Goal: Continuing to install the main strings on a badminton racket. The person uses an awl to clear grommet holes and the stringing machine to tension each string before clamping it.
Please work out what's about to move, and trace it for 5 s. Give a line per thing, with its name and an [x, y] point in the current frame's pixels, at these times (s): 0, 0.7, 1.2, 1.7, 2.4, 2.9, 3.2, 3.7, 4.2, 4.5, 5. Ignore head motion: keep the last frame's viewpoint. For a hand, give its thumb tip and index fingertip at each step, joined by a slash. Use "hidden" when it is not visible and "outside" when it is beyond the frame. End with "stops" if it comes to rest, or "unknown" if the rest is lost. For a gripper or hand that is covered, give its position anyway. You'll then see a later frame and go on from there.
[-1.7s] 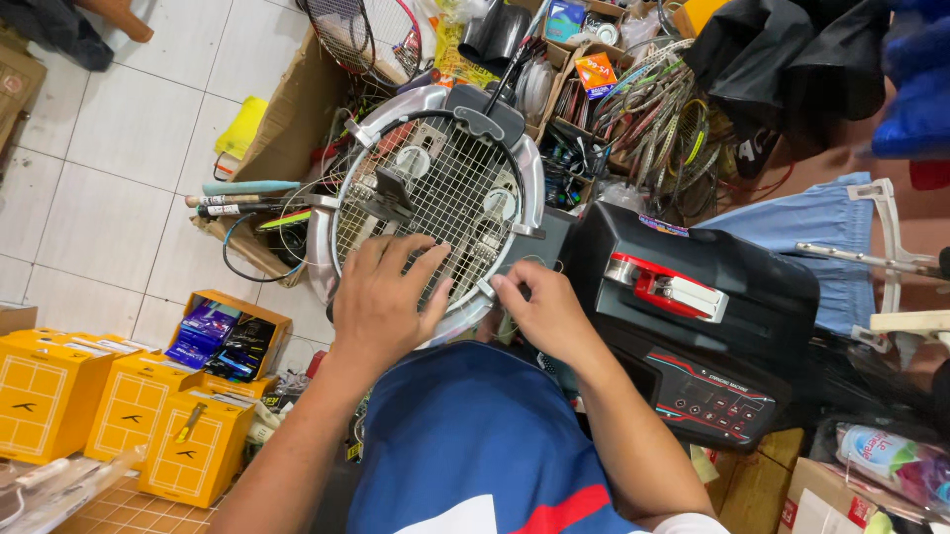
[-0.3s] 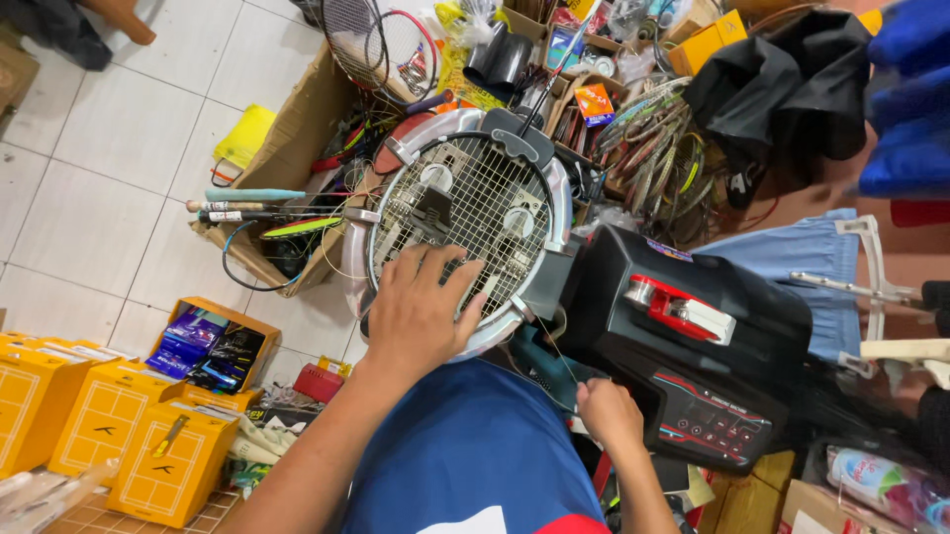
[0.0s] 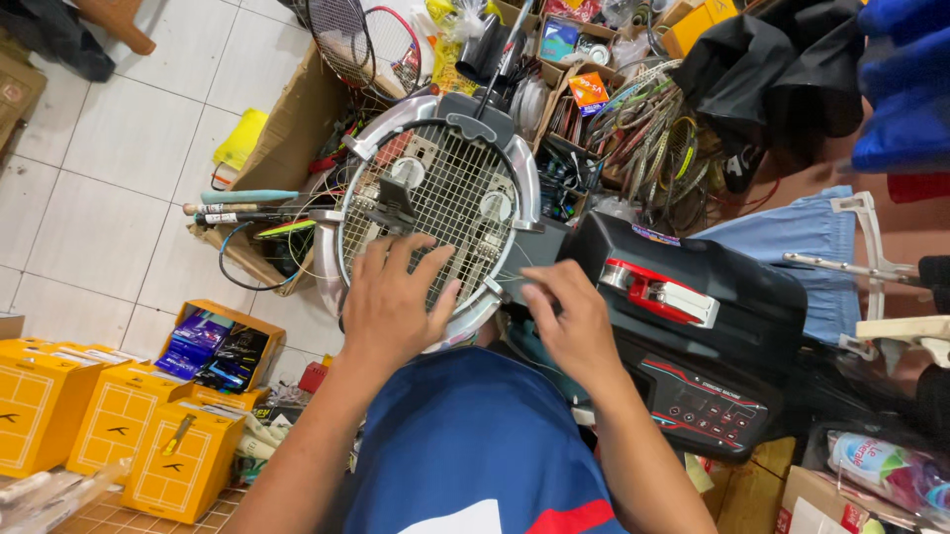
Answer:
thin pale racket string: [512, 279] [509, 295] [571, 290] [585, 285] [580, 277] [553, 265] [539, 264] [605, 274] stops
left hand: [456, 286]/[448, 256] [424, 304]/[403, 275] [473, 287]/[459, 256] [481, 283]/[470, 253] [568, 302]/[576, 271] [617, 310]/[634, 277] [613, 307]/[631, 273] [544, 290]/[537, 247] [520, 285]/[495, 243] [510, 291]/[477, 246] [504, 293]/[464, 252]
right hand: [526, 295]/[525, 283] [515, 298]/[507, 304] [631, 321]/[645, 357] [698, 327]/[701, 332] [711, 323]/[716, 331] [719, 320]/[731, 321] [703, 323]/[721, 323] [664, 315]/[693, 286] [551, 303]/[568, 260] [537, 300]/[557, 256] [515, 288]/[529, 255]

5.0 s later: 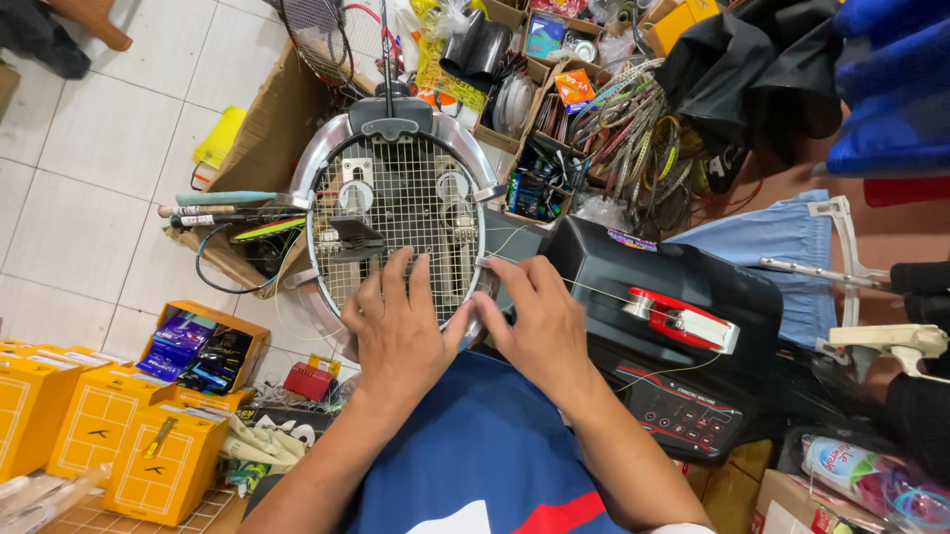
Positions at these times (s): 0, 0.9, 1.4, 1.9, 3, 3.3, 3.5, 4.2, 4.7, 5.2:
silver swivel string clamp: [459, 208] [459, 208] [459, 208] [459, 208] [457, 230] [465, 244] [459, 234] stops
left hand: [466, 308]/[423, 267] [439, 321]/[404, 262] [451, 326]/[413, 267] [311, 318]/[307, 311] [412, 260]/[414, 233] [385, 263]/[386, 246] [380, 259]/[381, 244] [414, 255]/[403, 239] [274, 301]/[263, 287] [374, 277]/[357, 212]
right hand: [475, 303]/[490, 270] [426, 296]/[431, 260] [462, 306]/[470, 288] [477, 265]/[470, 231] [455, 262]/[479, 233] [449, 270]/[478, 230] [447, 268]/[477, 233] [501, 312]/[505, 305] [473, 300]/[481, 267] [468, 301]/[479, 267]

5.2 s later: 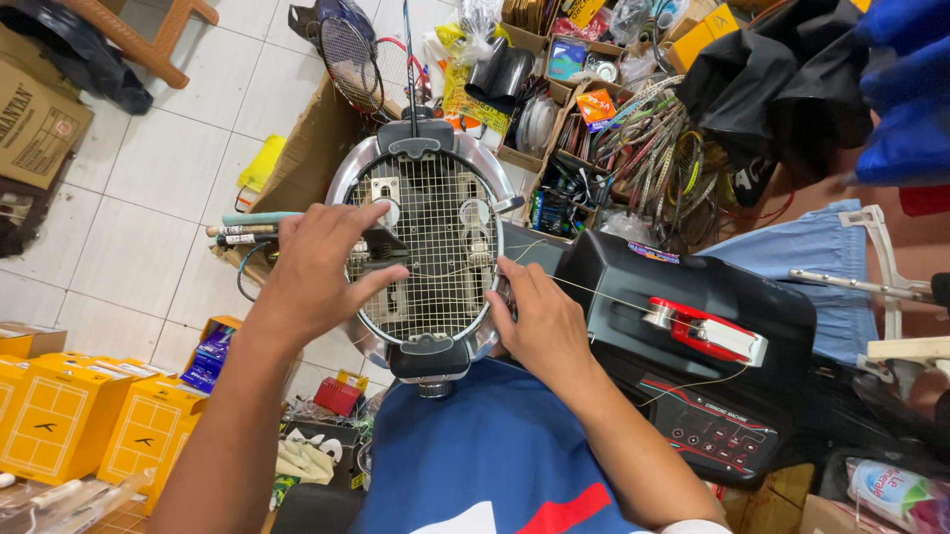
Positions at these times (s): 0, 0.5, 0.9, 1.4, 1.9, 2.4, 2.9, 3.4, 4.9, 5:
badminton racket with neon green grip: [423, 246] [423, 243] [422, 244] [423, 242] [423, 242] [423, 242] [423, 242] [423, 242] [410, 248] [402, 249]
thin pale racket string: [601, 294] [601, 294] [601, 294] [601, 294] [601, 294] [601, 294] [601, 294] [579, 286] [378, 247] [378, 247]
black flying string clamp: [384, 246] [451, 252] [449, 252] [437, 259] stops
orange and black hooked awl: hidden hidden hidden hidden hidden hidden hidden hidden [446, 170] [421, 176]
left hand: [403, 276]/[389, 216] [483, 275]/[464, 244] [480, 269]/[463, 242] [466, 282]/[443, 206] [589, 335]/[593, 299] [650, 371]/[669, 328] [709, 396]/[753, 358] [688, 388]/[721, 345] [389, 300]/[376, 271] [386, 298]/[373, 270]
right hand: [491, 302]/[502, 270] [490, 301]/[501, 269] [490, 302]/[501, 269] [528, 314]/[549, 269] [571, 328]/[583, 306] [673, 362]/[711, 340] [723, 384]/[770, 366] [733, 375]/[750, 355] [436, 182]/[440, 139] [404, 191]/[408, 167]

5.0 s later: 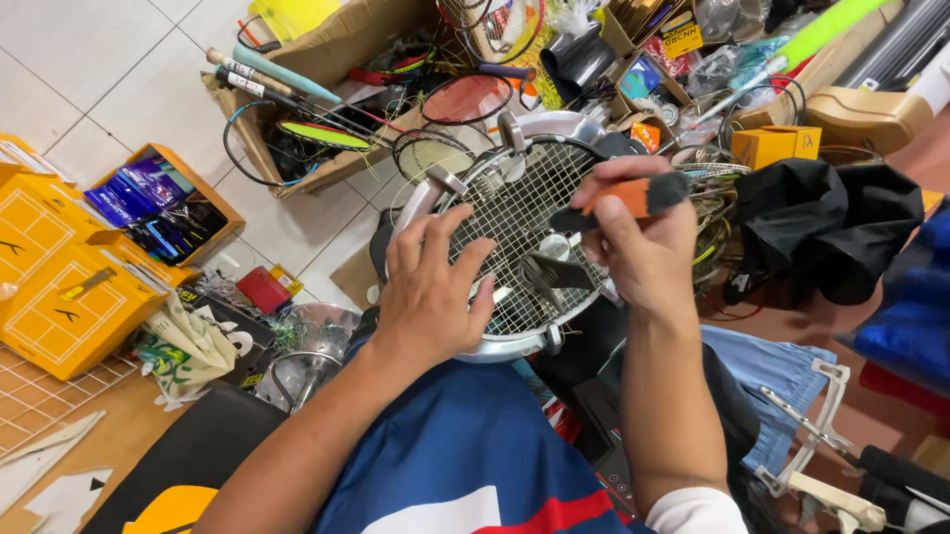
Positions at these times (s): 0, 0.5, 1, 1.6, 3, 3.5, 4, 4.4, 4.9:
badminton racket with neon green grip: [517, 237] [509, 234] [515, 239] [508, 232] [529, 252] [553, 276] [575, 276] [565, 267] [558, 256]
silver racket mounting turntable: [512, 240] [505, 235] [511, 242] [502, 232] [523, 255] [547, 278] [569, 281] [561, 274] [554, 262]
thin pale racket string: [497, 223] [501, 228] [801, 345] [366, 262] [731, 226] [733, 253] [354, 248] [446, 213] [419, 235]
orange and black hooked awl: [626, 200] [565, 185] [546, 152] [521, 111] outside outside [649, 402] [568, 374] [535, 346]
left hand: [489, 286]/[491, 252] [479, 269]/[483, 233] [517, 281]/[542, 237] [469, 254]/[486, 238] [497, 270]/[505, 247] [563, 249]/[584, 230] [345, 242]/[344, 233] [441, 233]/[457, 228] [399, 232]/[355, 256]
right hand: [607, 209]/[607, 177] [535, 190]/[530, 194] outside [502, 133]/[500, 108] outside outside [604, 409]/[624, 363] [546, 382]/[541, 349] [514, 360]/[518, 327]

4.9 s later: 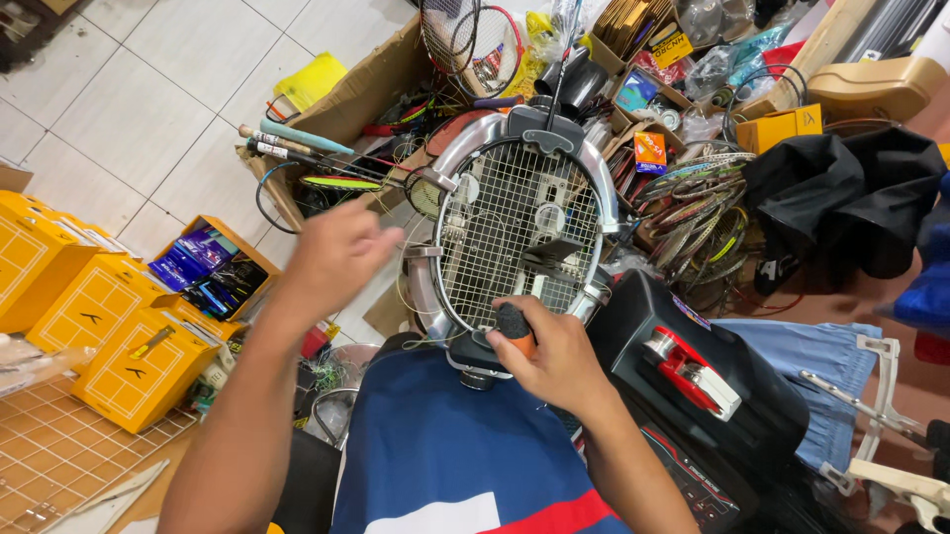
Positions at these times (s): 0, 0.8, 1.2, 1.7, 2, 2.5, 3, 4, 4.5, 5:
badminton racket with neon green grip: [520, 240] [517, 244] [517, 246] [517, 246] [517, 246] [515, 246] [521, 252] [548, 245] [548, 245] [536, 240]
silver racket mounting turntable: [515, 245] [512, 249] [514, 251] [514, 251] [514, 251] [512, 251] [518, 256] [546, 249] [546, 249] [534, 244]
thin pale racket string: [404, 245] [418, 271] [318, 273] [426, 281] [429, 286] [415, 304] [280, 304] [422, 283] [425, 284] [685, 412]
orange and black hooked awl: [515, 329] [542, 311] [556, 303] [553, 299] [552, 297] [548, 299] [552, 305] [694, 340] [684, 329] outside
left hand: [378, 239]/[341, 263] [421, 269]/[416, 279] [205, 270]/[190, 308] [420, 294]/[429, 286] [429, 307]/[432, 292] [414, 292]/[396, 311] [186, 274]/[180, 320] [446, 324]/[454, 308] [463, 320]/[467, 309] [559, 352]/[568, 341]
right hand: [496, 344]/[497, 314] [523, 323]/[521, 306] [538, 315]/[537, 295] [534, 310]/[536, 289] [532, 309]/[534, 288] [530, 311]/[530, 289] [533, 321]/[534, 303] [684, 335]/[698, 332] [681, 334]/[692, 324] outside

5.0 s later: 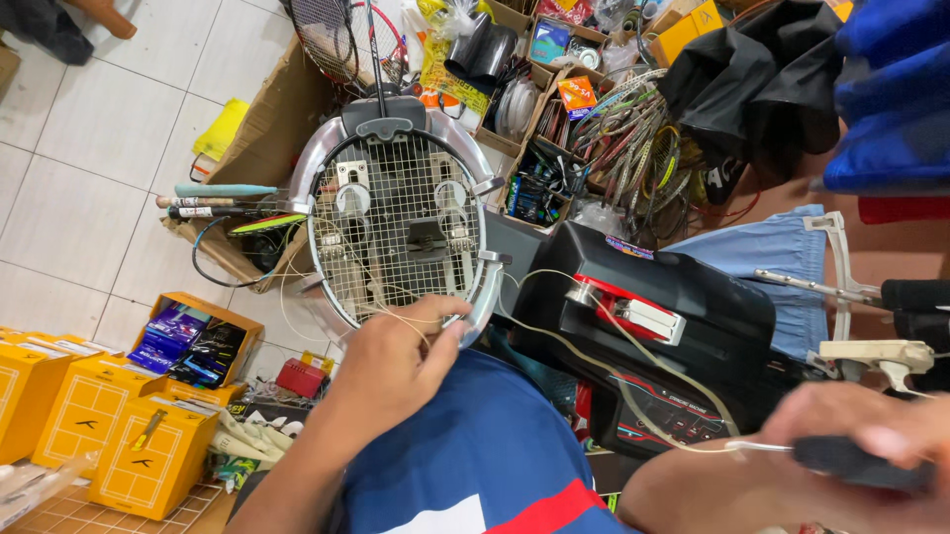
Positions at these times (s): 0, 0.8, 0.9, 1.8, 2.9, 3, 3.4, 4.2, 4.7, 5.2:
badminton racket with neon green grip: [398, 230] [402, 225] [402, 226] [404, 230] [398, 238] [405, 235] [418, 228] [422, 214] stops
silver racket mounting turntable: [398, 234] [401, 230] [401, 230] [404, 235] [398, 243] [405, 240] [418, 232] [421, 219] stops
thin pale racket string: [594, 356] [384, 317] [367, 319] [491, 319] [259, 352] [267, 340] [342, 349] [502, 358] [535, 335] [543, 334]
orange and black hooked awl: [858, 463] [515, 345] [547, 377] [513, 352] [597, 251] [596, 236] [582, 302] [561, 342] [596, 356] [882, 486]
left hand: [457, 333]/[468, 319] [439, 306]/[450, 296] [425, 301]/[439, 292] [248, 304]/[266, 284] [181, 448]/[199, 439] [203, 412]/[205, 394] [248, 405]/[235, 395] [527, 533]/[517, 533] [564, 510]/[592, 475] [559, 509]/[606, 444]
right hand: [919, 494]/outside [493, 338]/[504, 362] [535, 374]/[541, 395] [500, 338]/[518, 369] [584, 235]/[586, 231] [577, 233]/[581, 201] [541, 294]/[544, 257] [534, 342]/[531, 318] [576, 344]/[573, 317] outside

